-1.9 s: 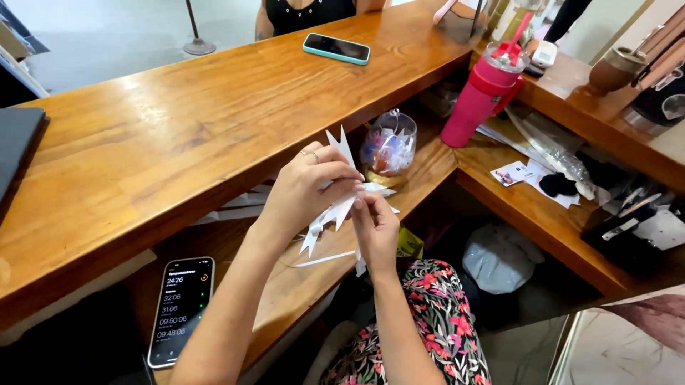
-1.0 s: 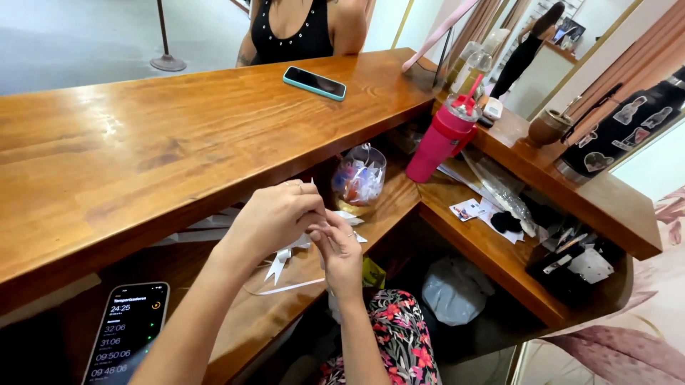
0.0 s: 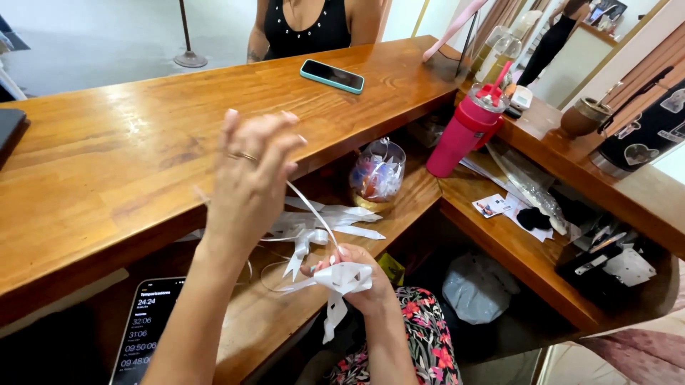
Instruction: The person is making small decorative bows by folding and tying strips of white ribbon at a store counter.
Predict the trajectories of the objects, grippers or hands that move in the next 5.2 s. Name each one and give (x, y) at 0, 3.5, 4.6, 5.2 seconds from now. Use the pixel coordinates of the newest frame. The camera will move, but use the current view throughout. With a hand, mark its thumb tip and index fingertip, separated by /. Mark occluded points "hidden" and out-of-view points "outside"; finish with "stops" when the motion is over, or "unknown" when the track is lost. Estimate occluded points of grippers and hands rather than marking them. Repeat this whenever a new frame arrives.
white ribbon bow: (342, 278) (303, 264) (315, 254) (338, 259)
left hand: (297, 159)/(301, 143) (294, 273)/(299, 275) (308, 267)/(307, 267) (258, 263)/(254, 259)

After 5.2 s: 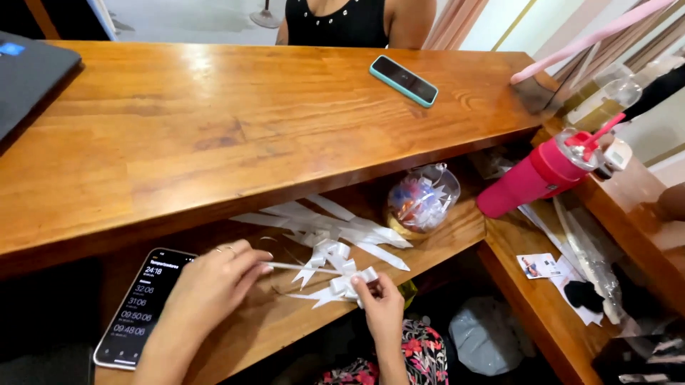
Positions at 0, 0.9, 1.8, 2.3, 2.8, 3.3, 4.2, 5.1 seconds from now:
white ribbon bow: (351, 284) (362, 261) (343, 261) (352, 259) (359, 257) (407, 342) stops
white ribbon bow: hidden hidden (321, 194) (367, 214) (366, 230) (358, 234) (393, 251) (398, 265)
white ribbon bow: (327, 253) (319, 236) (318, 232) (317, 227) hidden hidden hidden hidden
left hand: (266, 267)/(265, 261) (348, 284)/(352, 254) (345, 270)/(353, 250) (360, 293)/(356, 252) (336, 256)/(330, 218) (364, 225)/(362, 212) (380, 202)/(381, 185) (405, 274)/(400, 268)
right hand: (355, 278)/(369, 295) (359, 261)/(365, 245) (322, 205)/(326, 196) (378, 235)/(379, 221) (392, 272)/(401, 259) (372, 281)/(378, 262) (390, 255)/(389, 249) (403, 284)/(401, 255)

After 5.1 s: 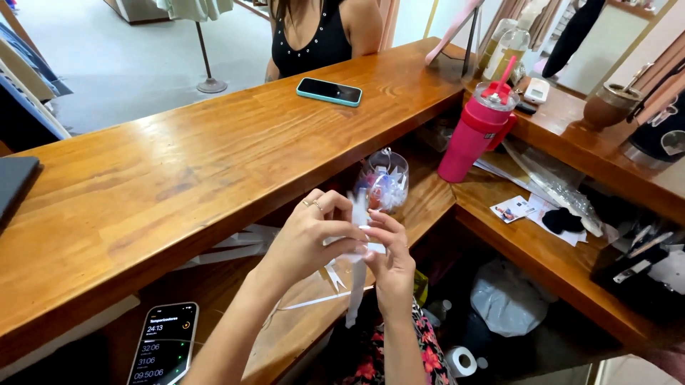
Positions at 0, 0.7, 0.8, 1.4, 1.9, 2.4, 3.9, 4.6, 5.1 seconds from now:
white ribbon bow: (360, 235) (340, 253) (333, 258) (325, 290) (348, 299) (342, 286) (340, 283) (365, 274) (350, 249)
left hand: (366, 240)/(361, 236) (345, 232)/(343, 237) (332, 212)/(334, 220) (312, 201)/(301, 186) (338, 265)/(331, 269) (305, 207)/(295, 202) (321, 217)/(320, 223) (357, 254)/(356, 259) (333, 232)/(341, 231)
right hand: (369, 249)/(363, 228) (337, 255)/(331, 254) (334, 256)/(326, 258) (320, 277)/(317, 290) (339, 276)/(330, 280) (339, 263)/(332, 276) (344, 266)/(339, 273) (356, 258)/(348, 259) (371, 242)/(353, 234)

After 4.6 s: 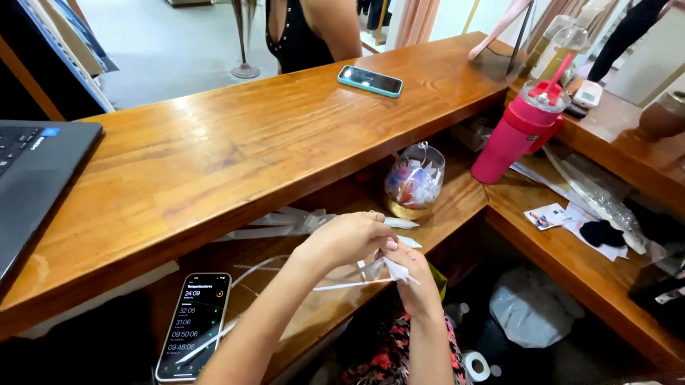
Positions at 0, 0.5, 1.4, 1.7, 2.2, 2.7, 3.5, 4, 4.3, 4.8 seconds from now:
white ribbon bow: (359, 233) (359, 233) (359, 233) (367, 228) (354, 224) (341, 232) (325, 206) (322, 198) hidden hidden
white ribbon bow: (394, 262) (381, 237) (343, 256) (358, 253) (360, 252) (355, 252) (337, 219) (328, 207) hidden hidden
white ribbon bow: hidden hidden hidden hidden hidden hidden (376, 196) (364, 201) (377, 197) (361, 239)
white ribbon bow: (318, 221) (318, 221) (318, 221) (318, 221) (318, 221) (314, 226) (300, 206) (293, 205) hidden hidden
left hand: (388, 242)/(385, 246) (366, 218)/(375, 218) (281, 265)/(282, 257) (359, 275)/(356, 238) (371, 265)/(356, 234) (362, 271)/(345, 245) (343, 234)/(329, 213) (334, 219)/(307, 195) (352, 220)/(339, 203) (355, 192)/(365, 199)
right hand: (386, 246)/(377, 246) (402, 232)/(384, 223) (345, 255)/(357, 254) (365, 241)/(373, 229) (372, 225)/(370, 217) (361, 240)/(366, 224) (373, 208)/(377, 203) (377, 214)/(379, 203) (379, 199)/(377, 196) (365, 261)/(366, 261)

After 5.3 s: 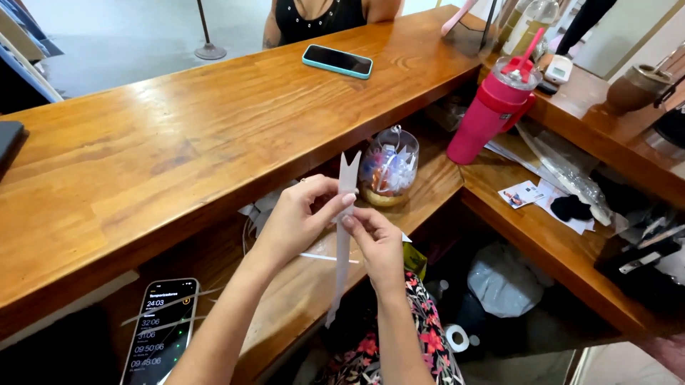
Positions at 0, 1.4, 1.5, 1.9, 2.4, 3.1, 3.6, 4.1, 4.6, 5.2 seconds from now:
white ribbon bow: (345, 219) (359, 224) (357, 225) (342, 235) (341, 240) (345, 248) (336, 250) (318, 257) (330, 268) (347, 242)
left hand: (350, 194)/(347, 187) (358, 219)/(352, 216) (359, 219)/(350, 217) (346, 195)/(342, 196) (338, 191)/(337, 182) (359, 221)/(356, 201) (348, 218)/(342, 216) (263, 157)/(261, 159) (123, 122)/(116, 133) (378, 286)/(373, 217)
right hand: (340, 218)/(342, 206) (350, 226)/(354, 209) (347, 230)/(351, 214) (334, 229)/(328, 228) (337, 228)/(333, 227) (339, 231)/(338, 232) (332, 237)/(332, 234) (306, 251)/(304, 253) (315, 265)/(318, 272) (345, 249)/(345, 248)

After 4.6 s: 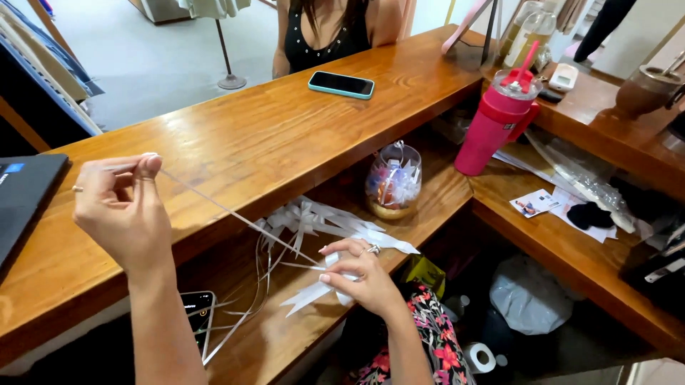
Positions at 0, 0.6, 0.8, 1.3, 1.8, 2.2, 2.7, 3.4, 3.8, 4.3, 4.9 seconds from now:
white ribbon bow: (334, 278) (352, 254) (351, 259) (360, 247) (352, 255) (353, 271) (348, 259) (365, 258) (361, 249) (371, 247) (364, 229)
left hand: (151, 152)/(145, 162) (378, 294)/(374, 229) (361, 304)/(358, 240) (338, 253)/(339, 255) (339, 238)/(332, 251) (348, 241)/(337, 253) (343, 227)/(328, 240) (335, 241)/(334, 232) (316, 222)/(325, 212) (361, 233)/(362, 227) (353, 227)/(357, 217)
right hand: (322, 276)/(326, 283) (352, 261)/(352, 260) (345, 264)/(345, 258) (341, 261)/(341, 257) (349, 268)/(346, 267) (359, 247)/(340, 259) (341, 267)/(338, 268) (355, 253)/(353, 261) (352, 245)/(355, 250) (361, 232)/(364, 243) (391, 219)/(372, 217)

